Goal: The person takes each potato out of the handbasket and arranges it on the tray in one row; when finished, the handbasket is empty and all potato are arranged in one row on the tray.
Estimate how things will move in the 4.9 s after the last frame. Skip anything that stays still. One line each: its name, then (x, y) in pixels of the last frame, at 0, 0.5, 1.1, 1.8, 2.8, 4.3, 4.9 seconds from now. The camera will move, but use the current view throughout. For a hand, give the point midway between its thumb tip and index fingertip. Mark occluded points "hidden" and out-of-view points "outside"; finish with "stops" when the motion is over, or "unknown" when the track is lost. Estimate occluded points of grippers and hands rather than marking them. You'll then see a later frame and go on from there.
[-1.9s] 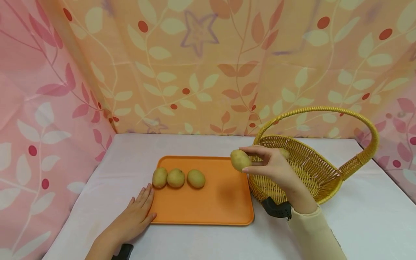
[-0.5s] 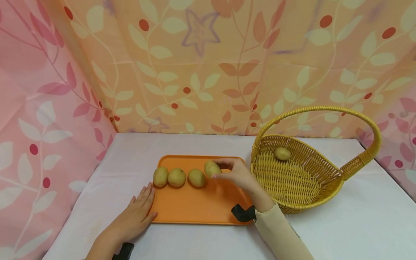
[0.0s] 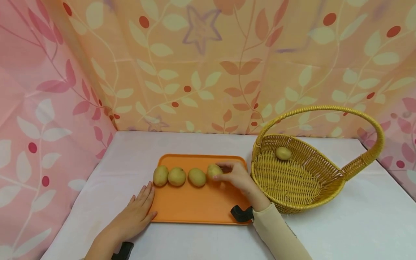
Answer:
yellow-brown potato: (214, 173) (214, 176) (211, 179) (212, 177) (210, 179) stops
right hand: (212, 172) (213, 175) (210, 179) (211, 177) (210, 177) (265, 159) (277, 144)

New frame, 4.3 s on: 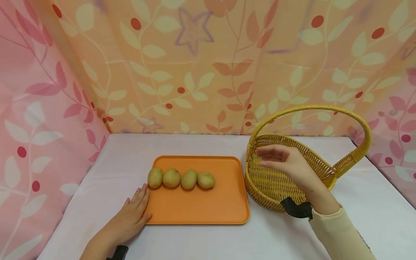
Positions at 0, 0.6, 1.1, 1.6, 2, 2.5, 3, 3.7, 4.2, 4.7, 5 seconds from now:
yellow-brown potato: (277, 153) (277, 153) (277, 153) (277, 153) (277, 153) (274, 160) (273, 161) (275, 154) (274, 153) (260, 162) (248, 167)
right hand: (259, 158) (270, 144) (275, 141) (278, 142) (278, 145) (275, 155) (272, 161) (274, 154) (273, 153) (262, 161) (248, 167)

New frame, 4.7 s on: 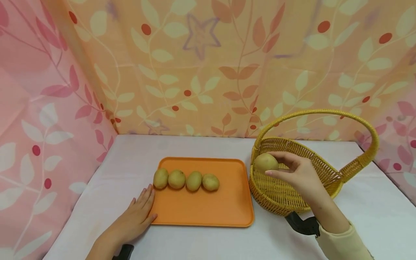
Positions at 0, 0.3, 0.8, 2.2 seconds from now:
yellow-brown potato: (265, 164) (253, 169) (229, 178) (227, 180)
right hand: (267, 164) (253, 169) (228, 179) (225, 178)

